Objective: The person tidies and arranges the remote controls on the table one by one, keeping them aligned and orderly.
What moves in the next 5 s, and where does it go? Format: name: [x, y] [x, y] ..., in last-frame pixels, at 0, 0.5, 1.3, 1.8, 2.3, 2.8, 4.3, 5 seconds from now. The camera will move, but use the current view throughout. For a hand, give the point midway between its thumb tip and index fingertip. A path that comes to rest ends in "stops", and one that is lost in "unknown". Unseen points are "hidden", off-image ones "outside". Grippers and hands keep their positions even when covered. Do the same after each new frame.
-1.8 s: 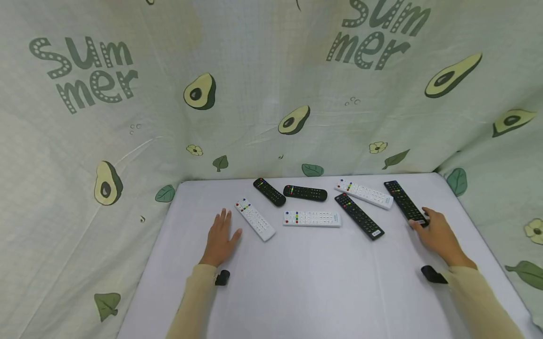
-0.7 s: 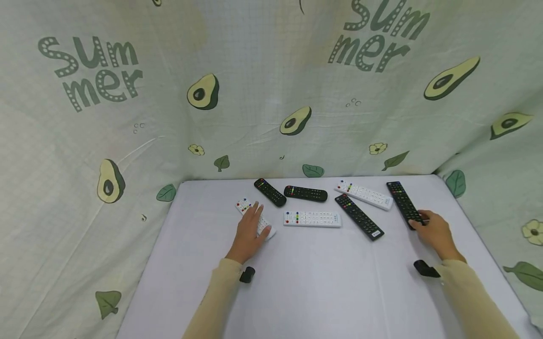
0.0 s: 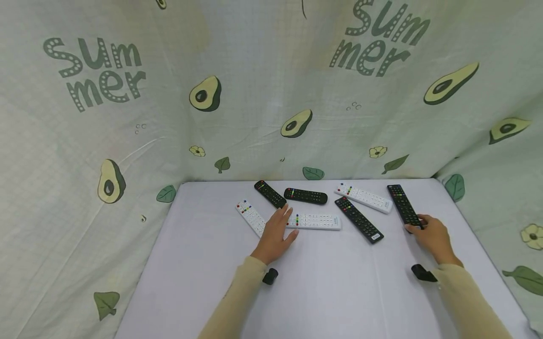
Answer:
long black remote with blue-tinted top: [406, 207] [406, 209] [408, 214] [410, 220] [413, 226] [416, 232] [424, 253] [429, 265]
left hand: [296, 221] [315, 224] [343, 230] [358, 236] [366, 239] [377, 244] [401, 246] [409, 252]
right hand: [423, 224] [424, 227] [425, 232] [428, 237] [431, 245] [436, 251] [449, 278] [457, 290]

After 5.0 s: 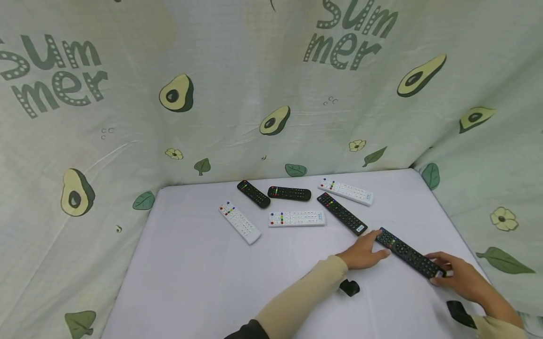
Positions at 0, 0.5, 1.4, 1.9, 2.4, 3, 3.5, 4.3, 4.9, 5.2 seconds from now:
long black remote with blue-tinted top: [411, 253] [411, 258] [388, 251] [367, 250] [344, 252] [316, 257] [292, 262] [261, 273] [238, 278] [230, 282]
left hand: [391, 243] [388, 241] [360, 225] [338, 220] [317, 220] [292, 222] [273, 225] [248, 231] [229, 236] [223, 241]
right hand: [437, 276] [435, 280] [409, 267] [386, 263] [362, 264] [333, 268] [309, 274] [276, 287] [254, 294] [245, 297]

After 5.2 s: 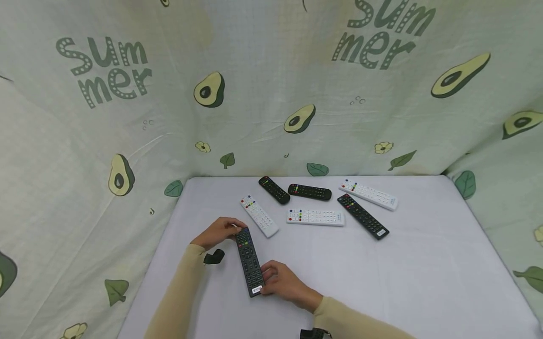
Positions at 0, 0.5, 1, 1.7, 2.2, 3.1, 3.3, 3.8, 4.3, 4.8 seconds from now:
long black remote with blue-tinted top: [249, 263] [240, 265] [237, 264] [240, 264] [236, 267] stops
left hand: [243, 231] [238, 235] [238, 236] [239, 237] [240, 234] [259, 222] [267, 220] [290, 219] [305, 219] [318, 220]
right hand: [261, 286] [248, 291] [244, 289] [243, 288] [247, 285] [304, 254] [323, 249] [374, 241] [397, 238] [398, 235]

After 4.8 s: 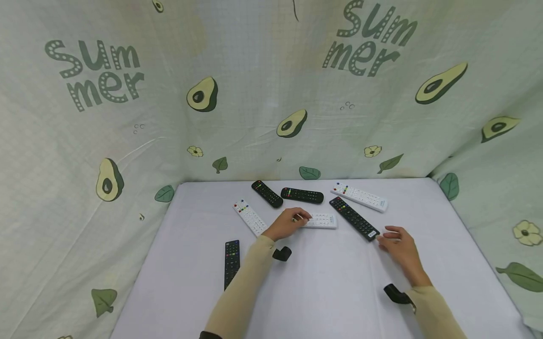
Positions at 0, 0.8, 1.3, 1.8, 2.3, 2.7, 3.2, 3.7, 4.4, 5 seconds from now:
long black remote with red button: [354, 218] [353, 218] [353, 218] [353, 219] [353, 218] [352, 218] [355, 218] [350, 222] [326, 239] [308, 252]
left hand: [311, 222] [325, 217] [330, 207] [336, 202] [338, 200] [340, 201] [341, 201] [332, 202] [310, 211] [296, 220]
right hand: [388, 235] [379, 233] [379, 234] [378, 234] [378, 234] [378, 234] [380, 234] [376, 239] [349, 258] [324, 275]

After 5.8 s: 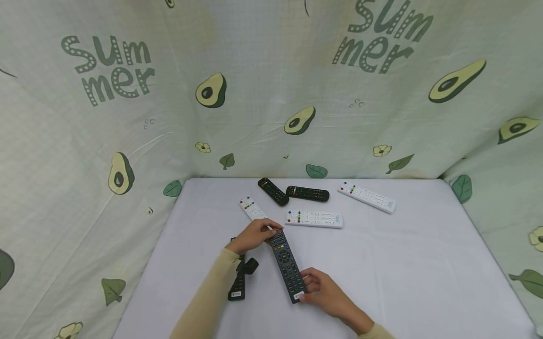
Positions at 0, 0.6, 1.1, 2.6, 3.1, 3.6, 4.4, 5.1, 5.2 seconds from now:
long black remote with red button: [288, 266] [270, 273] [263, 276] stops
left hand: [280, 233] [267, 240] [261, 243] [260, 244] [257, 237] [247, 218] [238, 204] [242, 200] [243, 200]
right hand: [300, 293] [282, 300] [273, 300] [265, 295] [270, 286] [282, 251] [282, 238] [276, 231] [275, 231]

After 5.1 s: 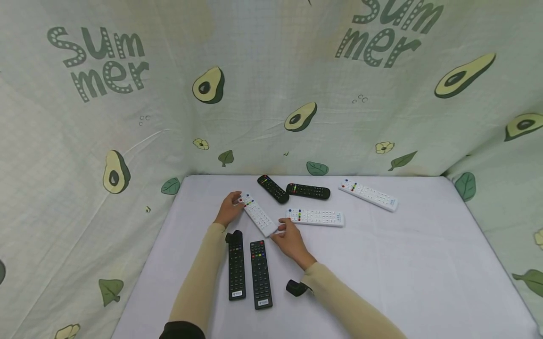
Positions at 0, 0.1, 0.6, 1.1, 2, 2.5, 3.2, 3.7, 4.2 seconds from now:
white remote with colored buttons: [258, 215] [258, 215] [257, 215] [257, 215] [272, 220] [282, 233] [288, 257] [289, 270] [291, 275]
left hand: [242, 199] [242, 199] [243, 200] [241, 199] [251, 202] [262, 210] [279, 224] [287, 235] [291, 241]
right hand: [276, 231] [275, 231] [274, 228] [274, 228] [294, 234] [302, 253] [301, 283] [299, 295] [301, 299]

